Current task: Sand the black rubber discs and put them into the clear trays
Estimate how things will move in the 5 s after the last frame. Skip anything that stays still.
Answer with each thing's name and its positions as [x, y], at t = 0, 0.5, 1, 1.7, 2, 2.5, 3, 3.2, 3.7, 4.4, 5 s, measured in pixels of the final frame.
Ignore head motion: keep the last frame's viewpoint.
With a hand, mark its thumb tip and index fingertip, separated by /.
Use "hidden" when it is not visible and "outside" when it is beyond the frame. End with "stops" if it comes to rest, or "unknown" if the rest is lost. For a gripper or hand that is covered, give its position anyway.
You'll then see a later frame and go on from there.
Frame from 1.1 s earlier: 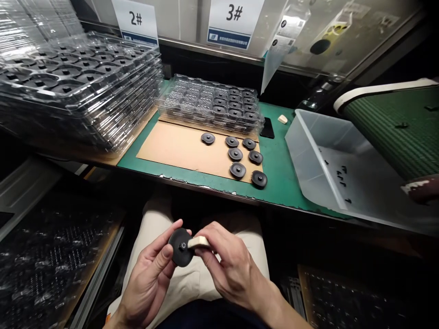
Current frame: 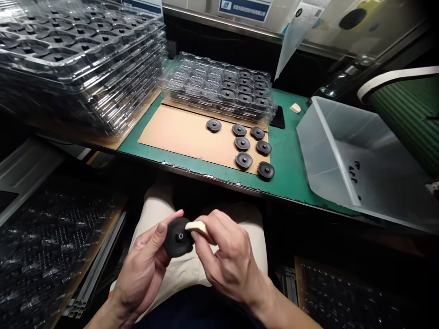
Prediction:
black rubber disc: [179, 238] [176, 236] [178, 236] [174, 226] [179, 248] [178, 230] [174, 229] [175, 242] [177, 273] [178, 255] [176, 226]
cream sanding block: [198, 228] [196, 237] [194, 227] [196, 226] [190, 235] [196, 236] [194, 222] [189, 227] [176, 258] [185, 238] [186, 231]
left hand: [164, 220]/[178, 214] [167, 220]/[179, 213] [172, 226]/[180, 215] [166, 225]/[169, 207] [171, 229]/[185, 224] [173, 234]/[172, 209] [167, 235]/[167, 207] [163, 237]/[174, 216] [175, 238]/[187, 251] [170, 234]/[185, 232] [178, 242]/[171, 222]
right hand: [199, 236]/[196, 239] [196, 238]/[197, 249] [192, 233]/[191, 240] [192, 230]/[195, 241] [193, 237]/[186, 233] [193, 233]/[202, 246] [194, 225]/[200, 236] [191, 231]/[192, 238] [183, 254]/[172, 251] [188, 241]/[186, 240] [183, 235]/[191, 248]

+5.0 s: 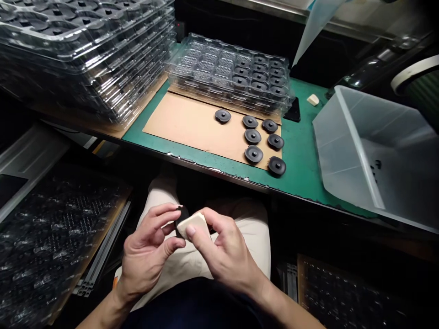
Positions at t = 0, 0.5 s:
black rubber disc: [182, 220] [179, 238]
left hand: [183, 237]/[177, 216] [168, 230]/[179, 212]
right hand: [190, 229]/[198, 244] [195, 231]/[195, 235]

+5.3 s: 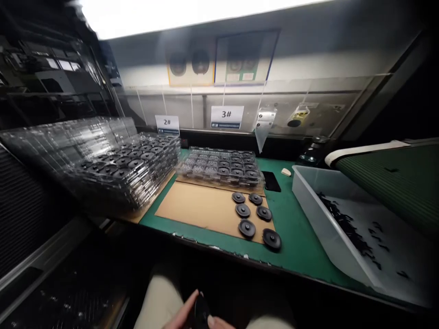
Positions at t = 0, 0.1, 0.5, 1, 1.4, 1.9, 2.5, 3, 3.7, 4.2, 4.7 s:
black rubber disc: hidden [194, 319] [180, 322] outside outside outside outside [178, 326] [179, 314] outside [185, 314]
cream sanding block: hidden outside [200, 319] outside outside outside outside outside [196, 325] outside outside

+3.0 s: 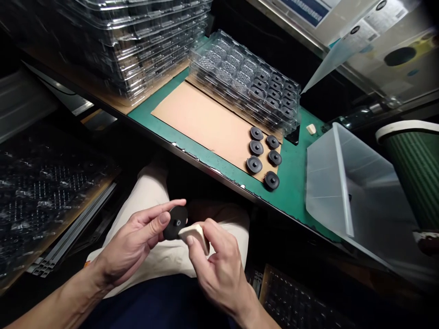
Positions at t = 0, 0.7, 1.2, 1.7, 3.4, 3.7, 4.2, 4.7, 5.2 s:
black rubber disc: [176, 222] [179, 215] [172, 252] [182, 214] hidden [198, 270] [207, 217] [200, 218] [206, 218]
cream sanding block: [195, 235] [194, 225] [180, 242] [190, 229] [218, 233] [209, 261] [216, 227] [231, 212] [213, 238]
left hand: [171, 213]/[183, 205] [177, 217]/[180, 199] [178, 223]/[185, 245] [177, 218]/[177, 199] unknown
right hand: [194, 235]/[191, 241] [193, 226]/[193, 239] [189, 243]/[176, 237] [191, 230]/[192, 227] [221, 240]/[213, 233] [221, 255]/[205, 250] [219, 231]/[220, 243] [233, 215]/[227, 206] [218, 218]/[211, 234]

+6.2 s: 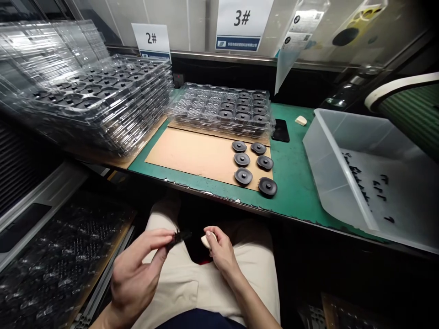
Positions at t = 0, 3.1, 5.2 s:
black rubber disc: [243, 176] [255, 175] [192, 257]
cream sanding block: [206, 240] hidden [205, 274]
left hand: [170, 246]/[173, 241] [255, 182]/[244, 174] unknown

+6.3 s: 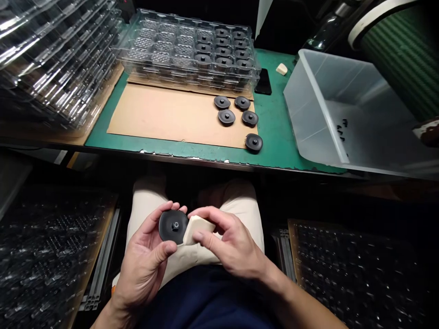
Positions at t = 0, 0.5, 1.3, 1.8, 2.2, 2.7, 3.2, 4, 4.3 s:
black rubber disc: [174, 227] [173, 231] [172, 230] [164, 222] [170, 247] [166, 240] [161, 221] [165, 250] [169, 246]
cream sanding block: [198, 230] [192, 223] [190, 218] [185, 231] [171, 242] [178, 229] [180, 226] [172, 237] [166, 238]
left hand: [176, 237]/[170, 203] [159, 223]/[171, 209] [158, 221]/[173, 209] [155, 220]/[161, 202] [162, 224]/[179, 215] [158, 225]/[176, 216] [158, 226]/[156, 206] [160, 227]/[180, 229] [160, 225]/[176, 223]
right hand: [196, 224]/[193, 212] [194, 231]/[190, 233] [191, 228]/[189, 231] [182, 229]/[184, 236] [182, 237]/[168, 232] [182, 232]/[177, 231] [177, 221]/[185, 232] [177, 237]/[170, 234] [174, 238]/[169, 237]

